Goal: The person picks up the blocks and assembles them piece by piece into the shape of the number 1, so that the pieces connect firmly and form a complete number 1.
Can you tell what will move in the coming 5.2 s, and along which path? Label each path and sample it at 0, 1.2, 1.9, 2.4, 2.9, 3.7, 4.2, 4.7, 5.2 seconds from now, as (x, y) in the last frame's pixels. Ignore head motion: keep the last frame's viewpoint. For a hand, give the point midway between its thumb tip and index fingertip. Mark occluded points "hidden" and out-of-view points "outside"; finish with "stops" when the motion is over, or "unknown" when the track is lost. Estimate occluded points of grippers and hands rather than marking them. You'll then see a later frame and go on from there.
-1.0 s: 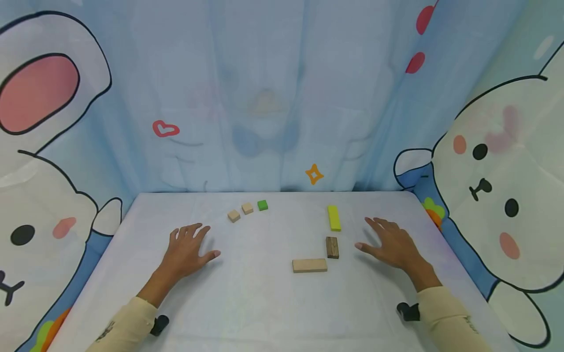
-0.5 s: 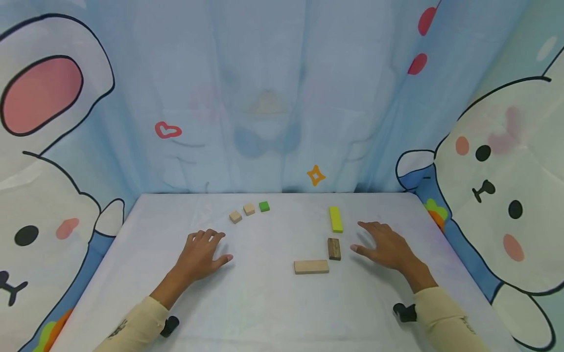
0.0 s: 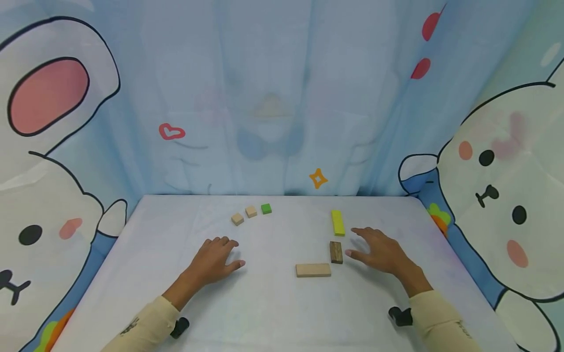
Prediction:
left hand: (259, 252) (294, 260) (310, 266) (315, 269) (315, 270) (315, 269) (314, 270) (309, 267) (306, 264)
right hand: (363, 240) (350, 248) (347, 250) (348, 251) (349, 251) (349, 251) (347, 249) (344, 247) (343, 246)

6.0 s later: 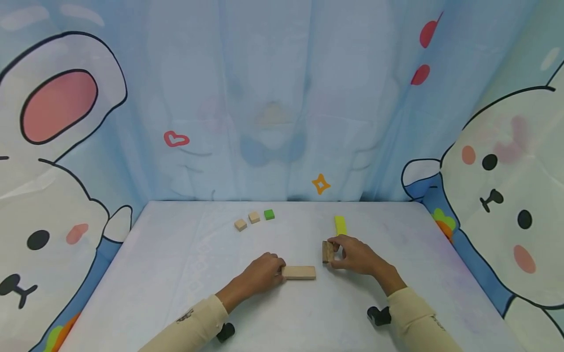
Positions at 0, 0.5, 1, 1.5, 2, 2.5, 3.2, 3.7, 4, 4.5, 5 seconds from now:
dark brown wooden block: (328, 252) (325, 250) (322, 249) (319, 247) (315, 247) (313, 248) (306, 250) (303, 251) (302, 252) (297, 253) (294, 255)
right hand: (343, 250) (340, 249) (337, 248) (333, 246) (330, 246) (328, 248) (320, 249) (317, 249) (315, 250) (311, 251) (309, 253)

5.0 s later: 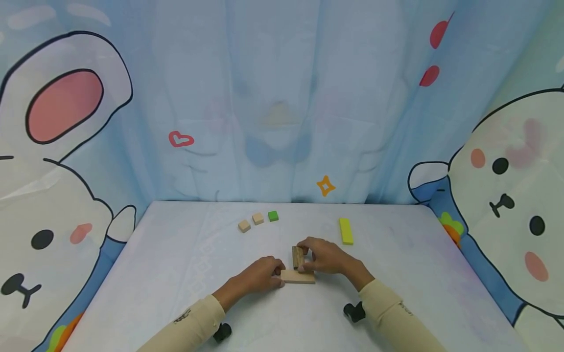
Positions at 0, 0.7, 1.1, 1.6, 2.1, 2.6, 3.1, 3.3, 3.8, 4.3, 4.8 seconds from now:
right hand: (313, 256) (311, 257) (312, 257) (311, 258) (311, 258) (311, 258) (314, 255) (318, 253) (327, 249) (336, 244) (344, 236)

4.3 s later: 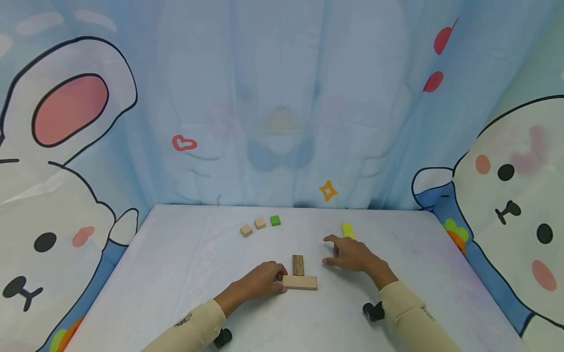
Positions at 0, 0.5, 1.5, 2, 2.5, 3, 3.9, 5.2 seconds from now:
right hand: (338, 249) (347, 241) (362, 237) (361, 235) (359, 234) (361, 236) (361, 236) (354, 237)

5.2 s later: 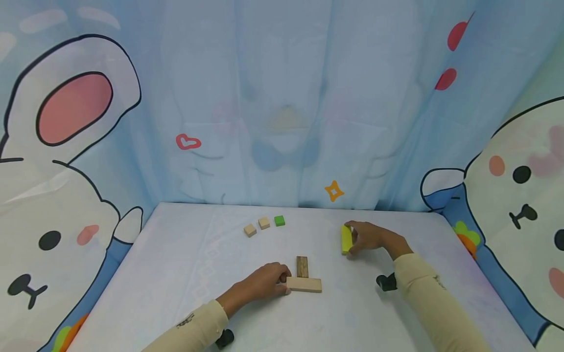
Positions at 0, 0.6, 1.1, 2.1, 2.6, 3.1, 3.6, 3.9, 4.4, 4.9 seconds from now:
long yellow block: (346, 240) (339, 241) (333, 241) (321, 240) (316, 240) (310, 239) (306, 240) stops
right hand: (360, 239) (352, 239) (345, 239) (335, 238) (330, 238) (324, 238) (320, 238) stops

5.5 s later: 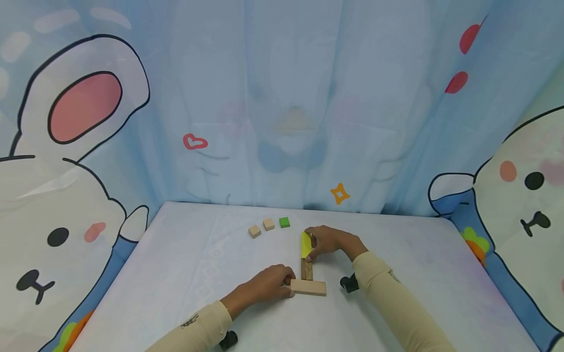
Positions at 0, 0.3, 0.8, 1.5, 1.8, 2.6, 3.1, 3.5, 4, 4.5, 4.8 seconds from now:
right hand: (321, 243) (320, 244) (321, 244) (320, 240) (319, 231) (309, 222) (305, 220) (302, 220) stops

